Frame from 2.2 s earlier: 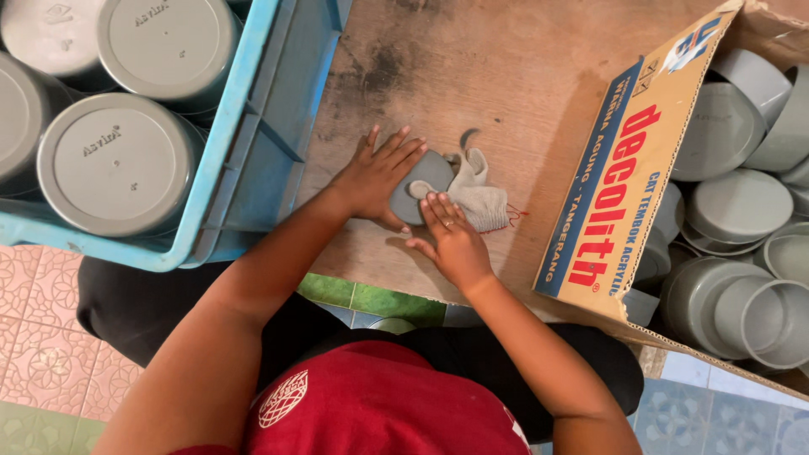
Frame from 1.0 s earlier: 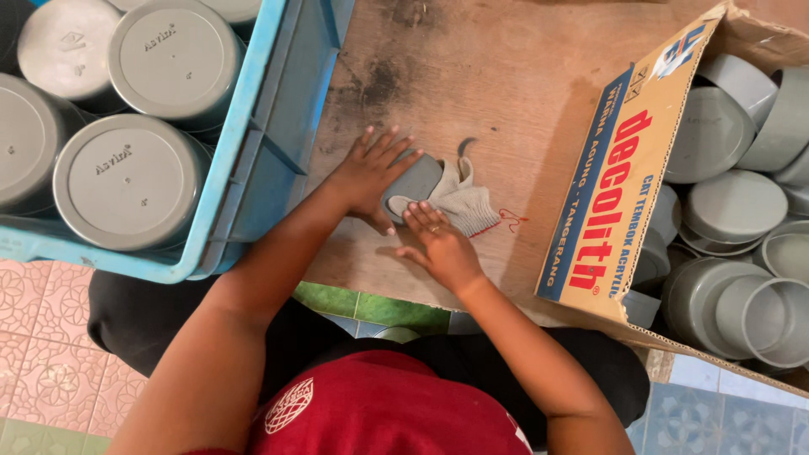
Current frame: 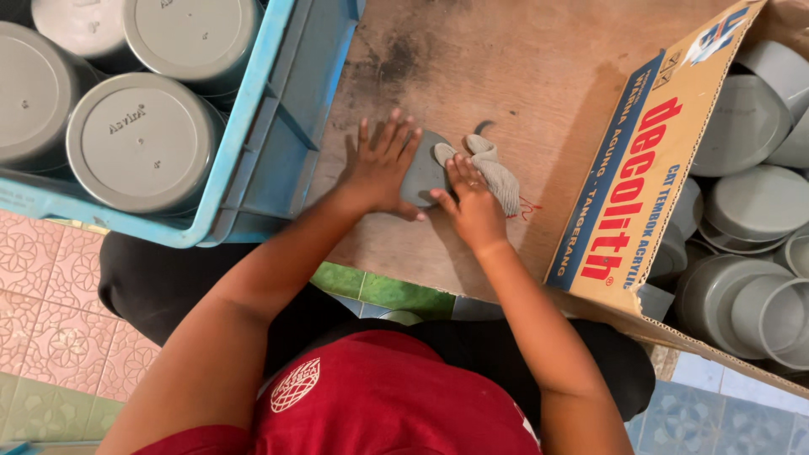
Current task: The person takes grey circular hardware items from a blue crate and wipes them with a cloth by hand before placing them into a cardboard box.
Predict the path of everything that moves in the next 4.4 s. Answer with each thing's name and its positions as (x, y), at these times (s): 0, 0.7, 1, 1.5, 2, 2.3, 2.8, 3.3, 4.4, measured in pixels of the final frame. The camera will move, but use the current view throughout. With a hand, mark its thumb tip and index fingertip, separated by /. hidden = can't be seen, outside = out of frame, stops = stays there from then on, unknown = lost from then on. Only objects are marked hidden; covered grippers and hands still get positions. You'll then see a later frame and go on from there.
whitish knit glove used as a cloth: (490, 174) (483, 175) (482, 180) (481, 184) (472, 180) (472, 181) (462, 188) (478, 182) (476, 163)
left hand: (424, 218)/(420, 129) (431, 219)/(430, 136) (432, 211)/(428, 138) (415, 220)/(448, 144) (425, 212)/(426, 136) (407, 225)/(426, 136) (405, 224)/(426, 138) (406, 225)/(425, 138) (420, 215)/(411, 125)
right hand: (431, 193)/(448, 160) (420, 213)/(432, 178) (412, 228)/(427, 190) (412, 230)/(425, 193) (406, 229)/(417, 191) (395, 232)/(414, 191) (394, 246)/(405, 205) (418, 211)/(431, 180) (402, 191)/(421, 149)

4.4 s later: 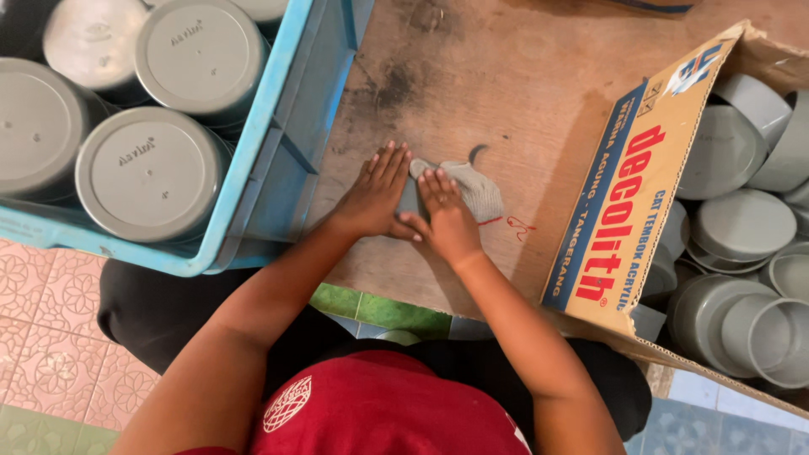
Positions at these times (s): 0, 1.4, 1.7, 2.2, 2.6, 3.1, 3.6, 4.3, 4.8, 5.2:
grey round plastic cap: (411, 197) (420, 193) (430, 202) (412, 210) (408, 215) (411, 214) (412, 214) (408, 205) stops
whitish knit glove used as a cloth: (473, 191) (488, 190) (488, 190) (488, 190) (488, 190) (493, 185) (495, 186) (446, 197) (442, 196) (440, 188)
left hand: (419, 240)/(410, 155) (416, 251)/(424, 169) (436, 233)/(434, 186) (420, 274)/(408, 191) (404, 278)/(396, 209) (414, 259)/(389, 180) (413, 260)/(391, 177) (403, 255)/(385, 175) (402, 247)/(385, 180) (407, 254)/(383, 177)
right hand: (401, 217)/(419, 176) (416, 235)/(435, 166) (452, 173)/(454, 144) (404, 263)/(412, 200) (404, 286)/(400, 227) (449, 175)/(452, 154) (450, 166)/(449, 156) (388, 235)/(395, 211) (383, 246)/(397, 207) (377, 231)/(392, 197)

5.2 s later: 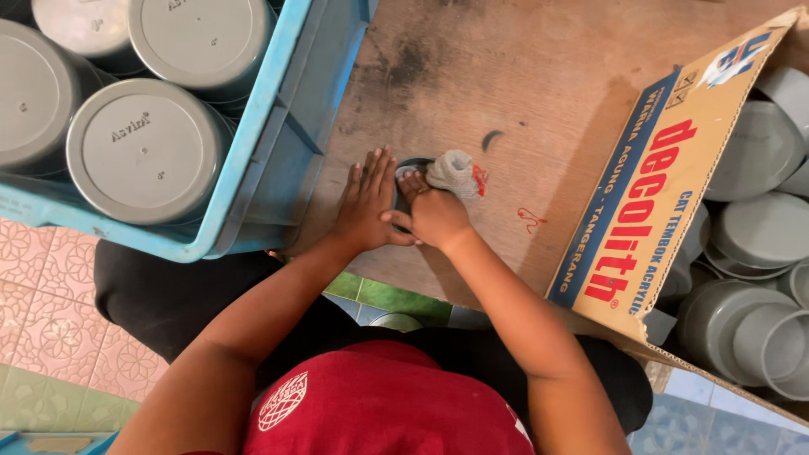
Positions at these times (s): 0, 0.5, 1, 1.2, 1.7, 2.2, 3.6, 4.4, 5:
whitish knit glove used as a cloth: (454, 174) (459, 182) (459, 181) (452, 181) (451, 182) (455, 174) (456, 170) (464, 191) (468, 183)
right hand: (384, 216)/(401, 180) (385, 189)/(408, 167) (429, 162)/(403, 166) (403, 175)/(395, 189) (373, 231)/(393, 218) (382, 208)/(400, 179) (377, 209)/(403, 194) (373, 253)/(412, 242) (377, 245)/(428, 240)

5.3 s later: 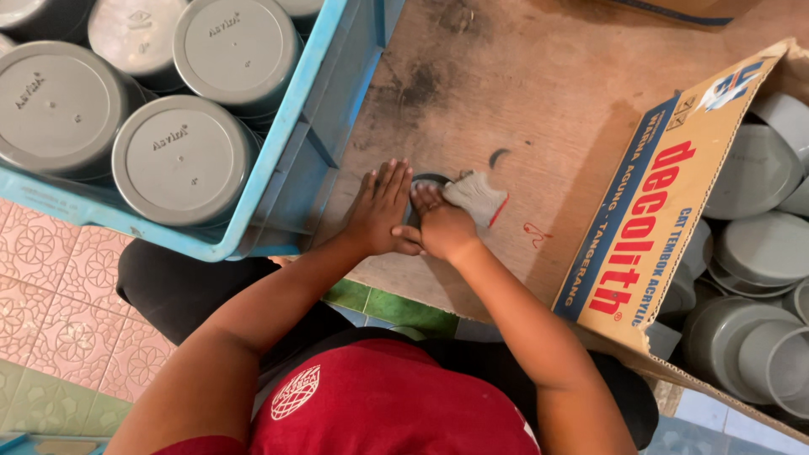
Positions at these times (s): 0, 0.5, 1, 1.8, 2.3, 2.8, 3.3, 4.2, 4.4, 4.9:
grey round plastic cap: (425, 206) (429, 208) (426, 210) (425, 212) (433, 192) (442, 205) (439, 201) (423, 222) stops
whitish knit glove used as a cloth: (477, 198) (494, 210) (499, 202) (510, 204) stops
left hand: (419, 254)/(411, 171) (417, 253)/(410, 171) (425, 255)/(411, 170) (420, 260)/(423, 166) (417, 240)/(437, 158) (418, 242)/(445, 184) (435, 223)/(404, 141) (418, 271)/(412, 206) (420, 270)/(414, 191) (420, 271)/(417, 182)
right hand: (396, 227)/(415, 191) (412, 243)/(454, 225) (424, 227)/(448, 187) (423, 270)/(441, 177) (426, 244)/(448, 168) (489, 163)/(485, 158) (440, 205)/(472, 158) (414, 274)/(420, 213) (423, 278)/(440, 187) (428, 281)/(440, 180)

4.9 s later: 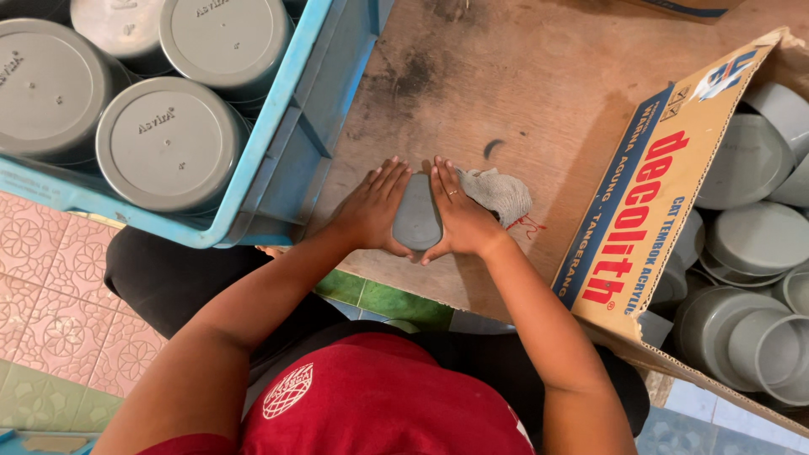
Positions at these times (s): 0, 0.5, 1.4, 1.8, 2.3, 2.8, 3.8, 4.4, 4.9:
grey round plastic cap: (417, 211) (418, 213) (383, 159) (195, 76) outside outside outside stops
left hand: (413, 261)/(410, 171) (410, 259)/(411, 174) (404, 227)/(371, 69) (312, 177)/outside (159, 51)/outside unknown
right hand: (422, 271)/(434, 169) (420, 262)/(432, 170) (426, 228)/(413, 75) (324, 168)/outside (161, 41)/outside outside (84, 19)/outside outside outside

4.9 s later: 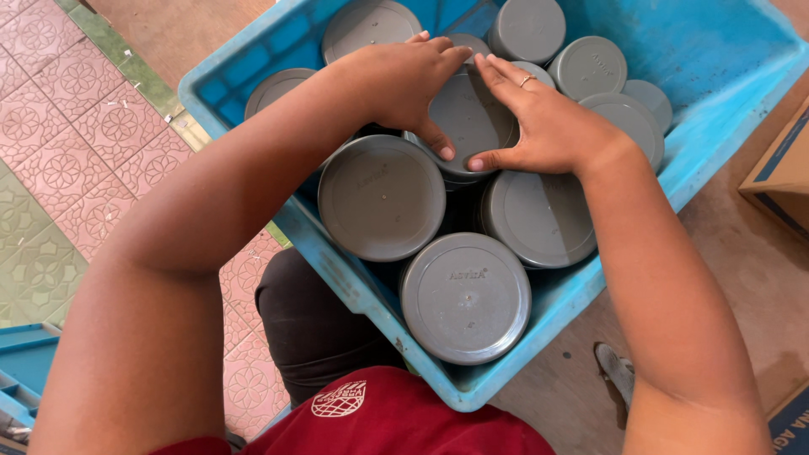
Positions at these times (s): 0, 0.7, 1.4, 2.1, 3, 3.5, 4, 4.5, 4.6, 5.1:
grey round plastic cap: (464, 119) (502, 104) (502, 104) hidden hidden hidden hidden hidden hidden hidden
left hand: (449, 164)/(465, 51) (459, 164)/(481, 30) (537, 190)/(582, 14) outside outside outside outside outside outside outside
right hand: (470, 167)/(477, 57) (469, 163)/(481, 44) (548, 192)/(582, 24) outside outside outside outside outside outside outside

